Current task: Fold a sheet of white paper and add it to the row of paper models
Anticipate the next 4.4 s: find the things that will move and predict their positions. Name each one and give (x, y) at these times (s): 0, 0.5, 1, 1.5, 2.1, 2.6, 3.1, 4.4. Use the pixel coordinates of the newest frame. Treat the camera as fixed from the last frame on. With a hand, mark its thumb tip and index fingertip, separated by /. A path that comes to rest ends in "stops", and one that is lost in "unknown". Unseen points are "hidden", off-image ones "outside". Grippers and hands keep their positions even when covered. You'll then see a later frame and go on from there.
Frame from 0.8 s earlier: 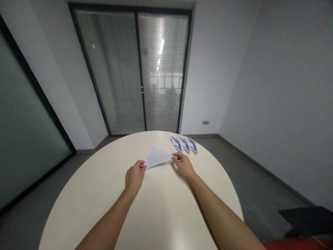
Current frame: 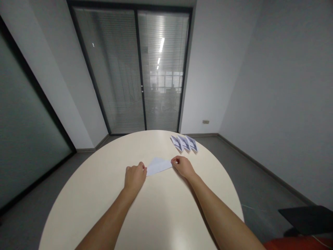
left hand: (145, 168)/(143, 169) (151, 172)/(156, 173) (154, 171)/(154, 171) (155, 171)/(157, 171) (153, 171)/(156, 171) (153, 168)/(152, 169) (150, 165)/(150, 165) (146, 165)/(146, 162)
right hand: (173, 162)/(172, 162) (173, 163)/(170, 163) (167, 169)/(162, 166) (165, 169)/(160, 168) (165, 168)/(162, 165) (164, 165)/(162, 166) (170, 158)/(165, 154) (157, 178)/(154, 176)

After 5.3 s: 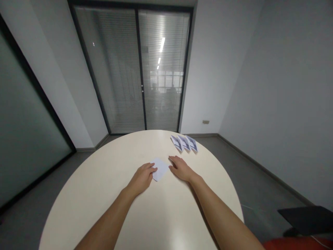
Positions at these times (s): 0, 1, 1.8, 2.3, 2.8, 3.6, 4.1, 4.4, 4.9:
left hand: (151, 173)/(158, 169) (160, 182)/(158, 170) (158, 180)/(159, 168) (156, 174)/(161, 169) (156, 172)/(160, 168) (154, 170)/(158, 168) (153, 168)/(156, 162) (152, 169)/(155, 162) (152, 170)/(156, 165)
right hand: (171, 167)/(168, 158) (174, 164)/(168, 163) (170, 164)/(167, 163) (166, 174)/(158, 168) (163, 171)/(159, 171) (164, 170)/(162, 172) (165, 165)/(164, 167) (165, 166)/(163, 166) (166, 168)/(163, 163)

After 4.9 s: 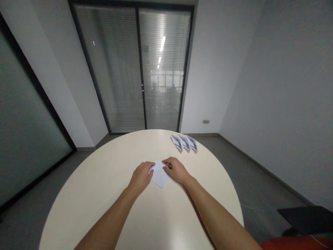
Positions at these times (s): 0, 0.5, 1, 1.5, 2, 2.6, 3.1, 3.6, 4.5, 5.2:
folded white paper sheet: (160, 174) (159, 175) (160, 175) (161, 175) (160, 175) (160, 172) (160, 170) (158, 168) (158, 163) (159, 171)
left hand: (151, 170)/(155, 165) (155, 171)/(158, 169) (155, 172)/(160, 167) (155, 173)/(160, 169) (155, 173)/(160, 169) (157, 174)/(159, 167) (157, 176)/(159, 167) (157, 180)/(159, 170) (150, 163)/(149, 165) (147, 169)/(151, 169)
right hand: (165, 167)/(162, 163) (162, 172)/(158, 168) (161, 171)/(158, 167) (169, 164)/(170, 167) (167, 165)/(169, 168) (167, 163)/(169, 165) (169, 164)/(161, 160) (167, 164)/(166, 163) (168, 158)/(167, 158) (170, 165)/(166, 167)

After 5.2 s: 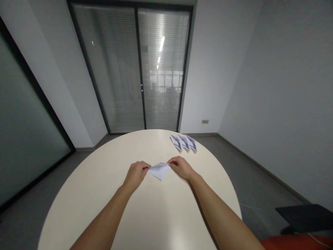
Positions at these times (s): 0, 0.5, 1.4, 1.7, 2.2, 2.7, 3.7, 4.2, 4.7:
left hand: (147, 168)/(152, 168) (146, 171)/(153, 170) (155, 172)/(156, 168) (160, 175)/(160, 170) (160, 173)/(158, 167) (155, 171)/(156, 166) (156, 169)/(155, 154) (154, 168)/(155, 161) (154, 167)/(155, 160)
right hand: (170, 165)/(166, 166) (174, 167)/(166, 167) (163, 175)/(163, 168) (163, 172)/(164, 167) (161, 171)/(162, 160) (161, 172)/(164, 159) (163, 167)/(160, 161) (167, 167)/(163, 166) (163, 167)/(161, 163)

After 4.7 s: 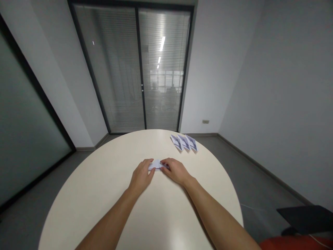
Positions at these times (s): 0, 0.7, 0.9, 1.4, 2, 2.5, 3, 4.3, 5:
left hand: (153, 168)/(154, 160) (155, 165)/(150, 155) (155, 164)/(150, 156) (151, 165)/(152, 155) (153, 172)/(160, 167) (155, 171)/(156, 168) (155, 171)/(155, 164) (152, 166)/(151, 159) (153, 174)/(160, 173)
right hand: (162, 168)/(160, 163) (162, 166)/(156, 161) (161, 167)/(155, 161) (163, 165)/(159, 159) (167, 166)/(161, 163) (162, 173)/(159, 162) (161, 174)/(159, 160) (162, 165)/(161, 156) (169, 168)/(160, 167)

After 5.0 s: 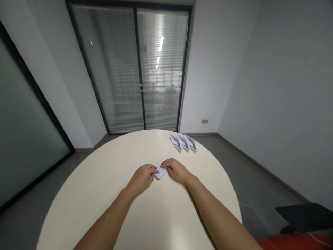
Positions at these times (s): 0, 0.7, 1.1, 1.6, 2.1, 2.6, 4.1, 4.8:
folded white paper sheet: (160, 171) (159, 171) (159, 170) (157, 166) (157, 165) (156, 168) (155, 162) (157, 167)
left hand: (153, 174)/(160, 173) (152, 174)/(158, 172) (153, 174)/(158, 172) (152, 167)/(155, 167) (155, 164)/(158, 163) (154, 162)/(156, 164) (137, 160)/(138, 161) (153, 170)/(154, 160)
right hand: (169, 168)/(160, 168) (165, 170)/(156, 167) (164, 171)/(157, 169) (163, 165)/(159, 165) (162, 163)/(159, 163) (159, 162)/(158, 163) (172, 157)/(168, 155) (169, 161)/(167, 162)

